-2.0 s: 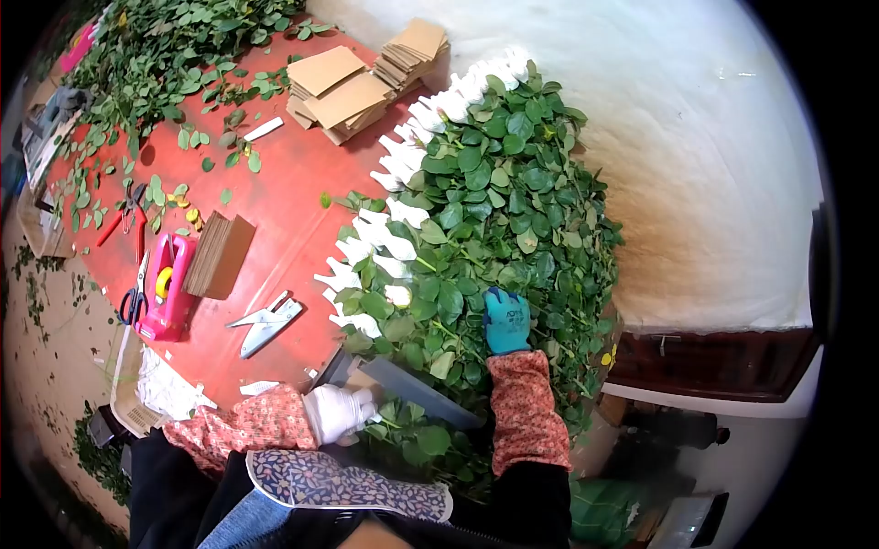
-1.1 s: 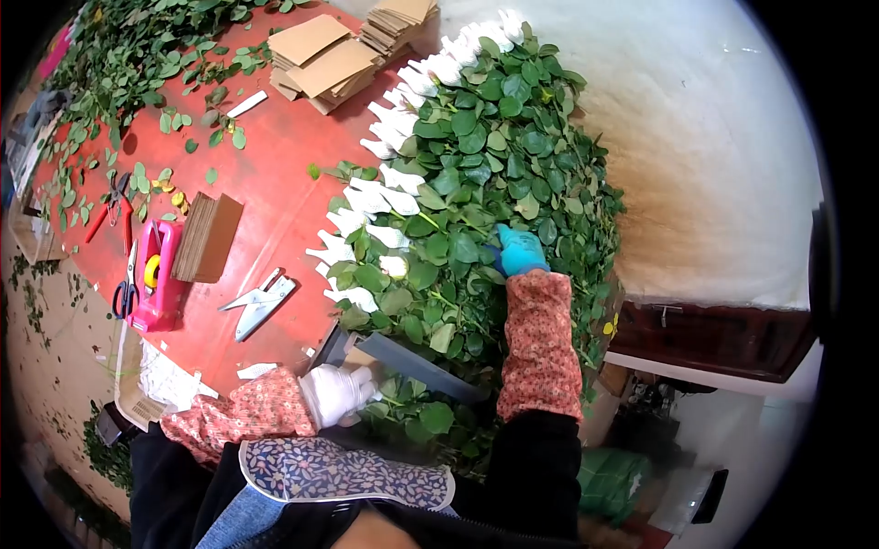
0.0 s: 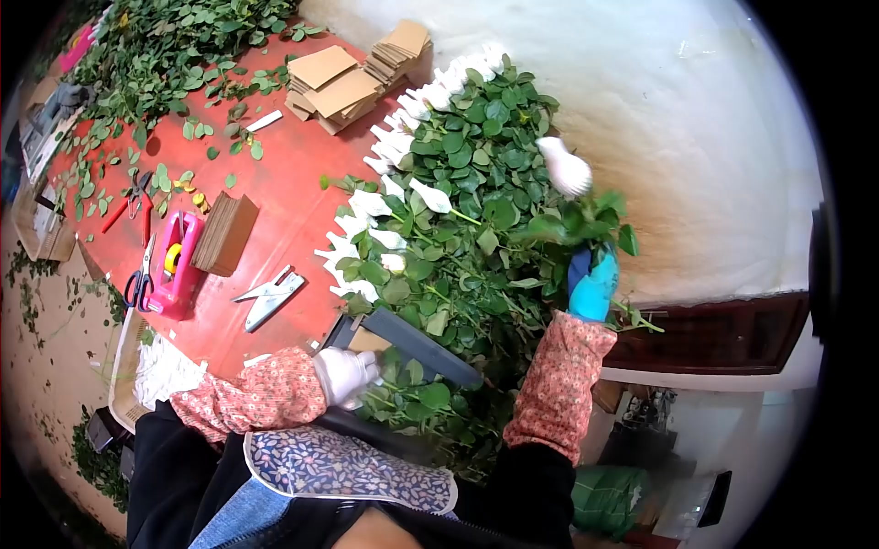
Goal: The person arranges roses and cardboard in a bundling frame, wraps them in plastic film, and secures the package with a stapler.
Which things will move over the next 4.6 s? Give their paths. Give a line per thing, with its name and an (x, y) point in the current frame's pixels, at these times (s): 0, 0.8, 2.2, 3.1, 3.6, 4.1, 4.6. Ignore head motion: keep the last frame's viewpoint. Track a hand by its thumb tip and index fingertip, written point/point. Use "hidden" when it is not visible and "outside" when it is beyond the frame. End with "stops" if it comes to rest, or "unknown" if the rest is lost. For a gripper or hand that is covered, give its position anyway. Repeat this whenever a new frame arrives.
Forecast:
long-stemmed rose: (588, 236) (581, 273) (682, 429) (453, 389) (439, 401) stops
left hand: (355, 397)/(371, 374) (356, 405)/(376, 373) (451, 235)/(457, 211) (360, 390)/(377, 374) (356, 387)/(372, 374) (364, 392)/(377, 370) (359, 394)/(372, 370)
right hand: (581, 246)/(590, 235) (580, 276)/(581, 264) (703, 443)/(710, 428) (458, 407)/(463, 403) (444, 409)/(446, 404) (438, 411)/(447, 402) (458, 268)/(464, 250)

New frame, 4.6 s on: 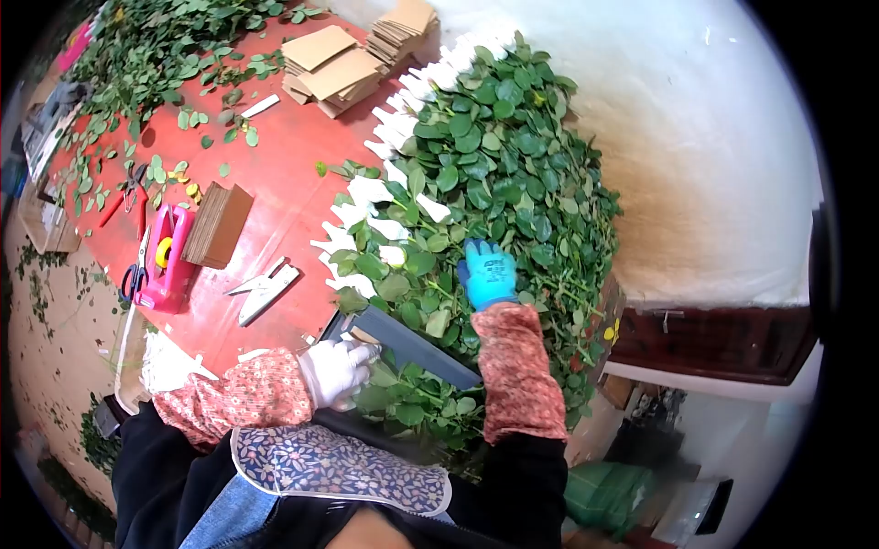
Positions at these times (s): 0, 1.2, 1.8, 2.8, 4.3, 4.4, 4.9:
long-stemmed rose: (481, 277) (475, 369) (458, 402) (450, 404) (448, 397) stops
white mesh bud sleeve: hidden (333, 336) (385, 357) (383, 368) (295, 330) (289, 363) (282, 356)
white mesh bud sleeve: hidden hidden hidden hidden (362, 369) (362, 369) (302, 348)
left hand: (349, 396)/(364, 371) (346, 402)/(370, 365) (349, 388)/(377, 364) (355, 386)/(362, 358) (290, 301)/(299, 303) (297, 325)/(300, 313) (300, 330)/(302, 334)
right hand: (463, 262)/(470, 242) (510, 404)/(509, 377) (475, 431)/(488, 413) (400, 382)/(401, 365) (404, 381)/(412, 363) (398, 392)/(405, 377) (389, 393)/(395, 383)

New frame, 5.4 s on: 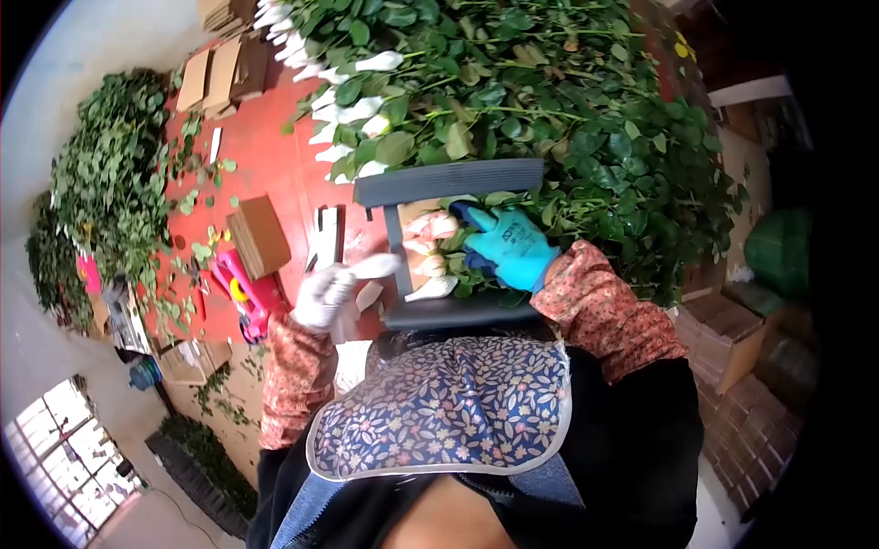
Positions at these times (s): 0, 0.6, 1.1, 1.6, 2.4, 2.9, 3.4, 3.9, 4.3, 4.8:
white mesh bud sleeve: (434, 288) (431, 286) (361, 287) hidden hidden hidden hidden hidden hidden hidden
left hand: (366, 282)/(371, 280) (421, 291)/(430, 278) (344, 294)/(349, 275) (352, 316)/(353, 305) (396, 285)/(399, 270) (412, 291)/(435, 276) (409, 289)/(420, 261) (422, 280)/(424, 258) (434, 285)/(435, 264) (421, 285)/(428, 268)
right hand: (487, 252)/(466, 239) (481, 281)/(464, 266) (461, 287)/(468, 281) (460, 290)/(467, 284) (453, 280)/(461, 276) (465, 288)/(448, 276) (454, 266)/(455, 255) (456, 248)/(443, 233) (454, 248)/(446, 235) (465, 228)/(467, 206)

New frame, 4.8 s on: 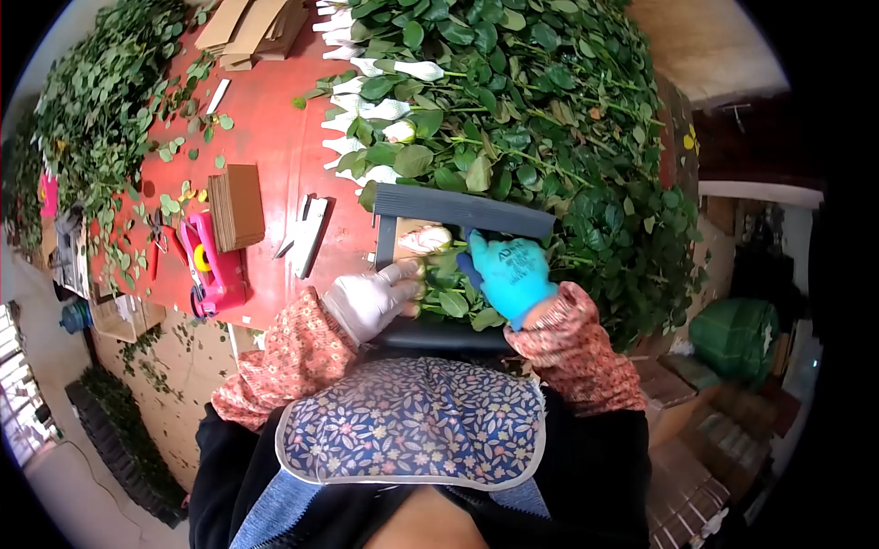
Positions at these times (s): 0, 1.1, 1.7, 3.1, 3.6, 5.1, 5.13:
long-stemmed rose: (522, 250) (505, 255) (509, 261) (521, 248) (521, 257) (517, 243) (517, 243)
left hand: (409, 302)/(419, 288) (389, 308)/(416, 294) (393, 290)/(416, 271) (398, 268)/(422, 256) (411, 261)/(422, 252) (417, 267)/(421, 250) (416, 267)/(420, 250)
right hand: (464, 258)/(470, 238) (433, 254)/(432, 243) (440, 258)/(443, 248) (455, 231)/(448, 212) (468, 272)/(465, 236) (553, 256)/(551, 239) (553, 256)/(550, 240)

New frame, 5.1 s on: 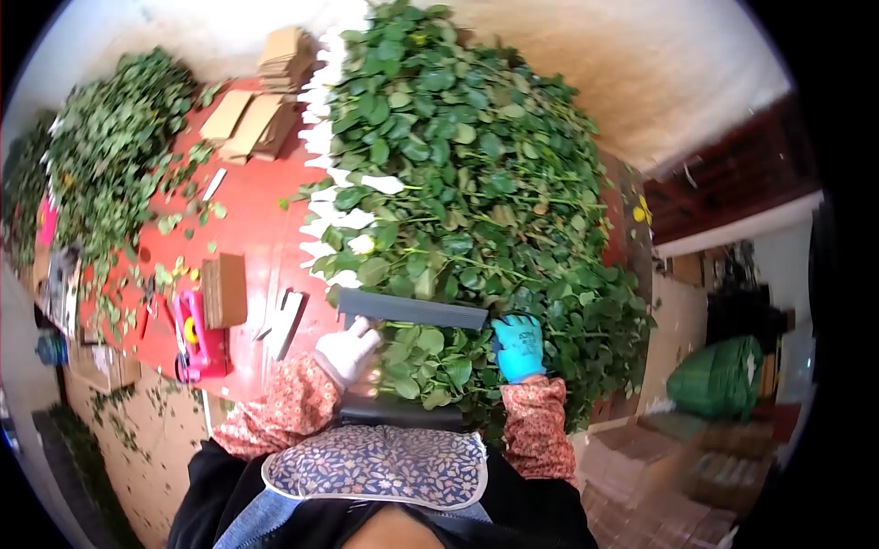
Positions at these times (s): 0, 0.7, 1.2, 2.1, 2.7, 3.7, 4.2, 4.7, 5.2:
black corrugated wrapping sheet: (407, 360) (407, 360) (407, 360) (407, 360) (402, 391) (379, 379) (379, 379) (392, 395) (382, 368)
left hand: (374, 353)/(377, 339) (335, 362)/(345, 355) (234, 327)/(208, 308) (329, 430)/(354, 411) (299, 434)/(332, 401) (329, 399)/(350, 381) (317, 386)/(331, 378) (306, 407)/(326, 377) (342, 353)/(334, 347)
right hand: (496, 340)/(493, 327) (458, 372)/(453, 346) (388, 361)/(378, 337) (457, 381)/(453, 361) (432, 375)/(422, 357) (400, 373)/(386, 365) (400, 409)/(377, 364) (423, 402)/(409, 379) (445, 400)/(415, 380)

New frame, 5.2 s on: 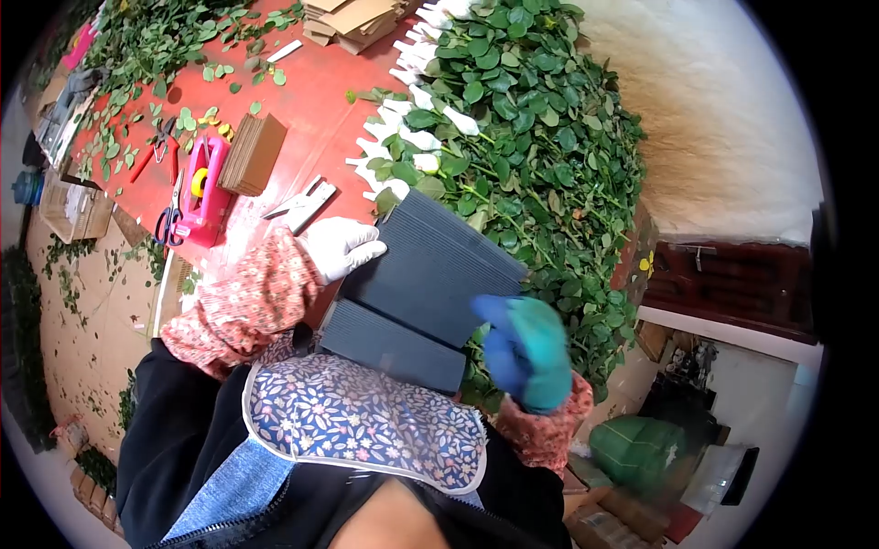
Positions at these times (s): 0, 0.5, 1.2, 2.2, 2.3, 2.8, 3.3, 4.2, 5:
black corrugated wrapping sheet: (419, 288) (414, 286) (405, 291) (420, 296) (422, 296) (420, 297) (416, 295) (435, 295) (441, 282)
brown cardboard piece: hidden hidden (253, 152) (404, 271) (403, 270) (394, 272) (397, 271) (410, 269) (408, 271)
left hand: (384, 257)/(370, 250) (372, 234)/(354, 229) (246, 155)/(240, 136) (388, 272)/(386, 263) (387, 277)/(384, 266) (380, 249)/(371, 235) (375, 261)/(362, 245) (394, 294)/(418, 247) (395, 279)/(425, 265)
right hand: (498, 337)/(488, 305) (419, 297)/(432, 257) (420, 294)/(433, 254) (440, 281)/(439, 263) (442, 280)/(446, 261) (388, 305)/(408, 250) (392, 305)/(417, 250) (396, 363)/(409, 323) (545, 213)/(553, 183)

